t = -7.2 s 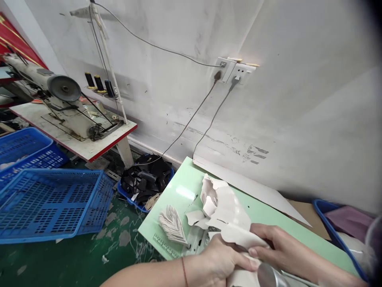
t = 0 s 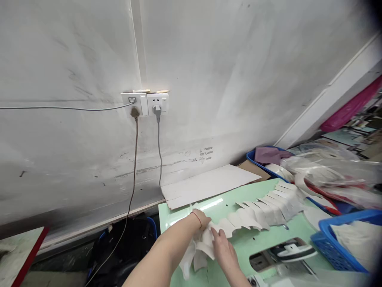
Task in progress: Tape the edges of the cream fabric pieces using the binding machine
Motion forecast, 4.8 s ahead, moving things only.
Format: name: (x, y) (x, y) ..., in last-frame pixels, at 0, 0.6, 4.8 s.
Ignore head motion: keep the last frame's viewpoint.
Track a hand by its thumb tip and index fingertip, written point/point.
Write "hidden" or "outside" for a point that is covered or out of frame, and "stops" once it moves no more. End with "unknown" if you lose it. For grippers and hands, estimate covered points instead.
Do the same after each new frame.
chain of cream fabric pieces: (245, 218) (247, 224) (206, 244)
left hand: (204, 232)/(209, 222) (202, 231)/(198, 226) unknown

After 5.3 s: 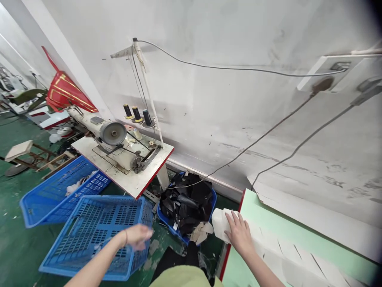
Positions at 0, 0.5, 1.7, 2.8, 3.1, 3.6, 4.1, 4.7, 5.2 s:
chain of cream fabric pieces: (278, 255) (288, 260) outside outside outside outside outside outside outside
thin white tape backing strip: (98, 249) (141, 232) hidden hidden hidden hidden hidden hidden hidden
left hand: (150, 204)/(157, 219) (171, 202)/(169, 204) (257, 247)/(250, 239) (264, 236)/(257, 227) (264, 236)/(265, 231) (262, 227)/(265, 230) (265, 227)/(263, 231) (268, 241)/(260, 224) (273, 247)/(270, 229)
right hand: (231, 230)/(226, 217) (238, 235)/(237, 224) (259, 242)/(255, 238) (263, 232)/(259, 225) (261, 238)/(265, 231) (259, 237)/(255, 225) (268, 232)/(259, 222) (289, 232)/(277, 225) (279, 230)/(269, 221)

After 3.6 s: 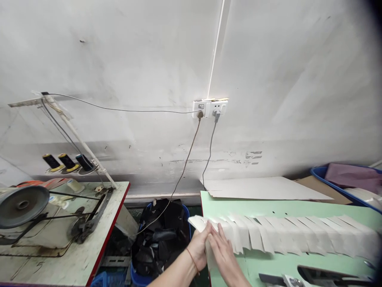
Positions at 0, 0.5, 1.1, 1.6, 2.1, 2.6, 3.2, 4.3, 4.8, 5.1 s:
chain of cream fabric pieces: (269, 235) (274, 235) (268, 235) (262, 235) (256, 235) (254, 235) (248, 237) (242, 236) (230, 232) (223, 239)
left hand: (210, 222)/(215, 222) (212, 220)/(215, 224) (216, 232)/(211, 220) (219, 234)/(216, 219) (215, 229)/(214, 219) (215, 227)/(214, 217) (217, 232)/(216, 221) (216, 224)/(219, 221) (222, 238)/(216, 222) (218, 228)/(219, 222)
right hand: (213, 232)/(211, 222) (216, 222)/(212, 217) (226, 214)/(222, 211) (221, 216)/(217, 212) (214, 221)/(212, 216) (213, 220)/(211, 213) (216, 223)/(214, 217) (221, 225)/(215, 214) (241, 215)/(239, 215) (220, 227)/(217, 215)

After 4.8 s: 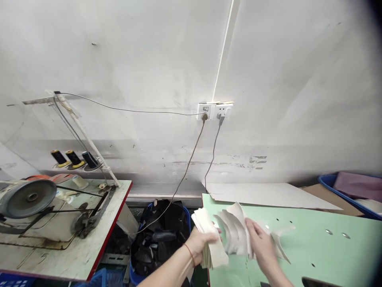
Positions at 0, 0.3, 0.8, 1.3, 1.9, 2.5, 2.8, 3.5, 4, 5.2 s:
chain of cream fabric pieces: (230, 235) (222, 242) (221, 241) (218, 240) (217, 239) (213, 238) (214, 237) (238, 255) outside hidden
left hand: (222, 240)/(216, 225) (218, 230)/(219, 224) (230, 246)/(224, 229) (224, 239)/(224, 226) (221, 234)/(221, 224) (220, 233)/(218, 221) (221, 240)/(222, 222) (240, 247)/(245, 232) outside unknown
right hand: (242, 218)/(240, 218) (220, 229)/(217, 217) (236, 222)/(234, 221) (221, 229)/(218, 222) (221, 231)/(220, 217) (220, 233)/(217, 214) (224, 222)/(220, 218) (257, 242)/(244, 232) outside unknown

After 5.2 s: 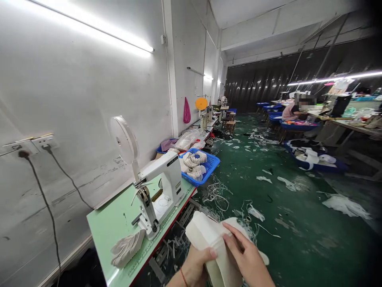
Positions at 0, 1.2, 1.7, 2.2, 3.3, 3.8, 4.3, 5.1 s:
chain of cream fabric pieces: (218, 247) (200, 238) (209, 238) (209, 224) (205, 242) (178, 227) (159, 215) (178, 192)
left hand: (215, 256)/(218, 229) (206, 244)/(203, 221) (221, 255)/(217, 225) (215, 238)/(215, 218) (212, 250)/(213, 238) unknown
right hand: (224, 233)/(221, 224) (227, 229)/(226, 221) (220, 234)/(216, 226) (223, 243)/(224, 219) unknown

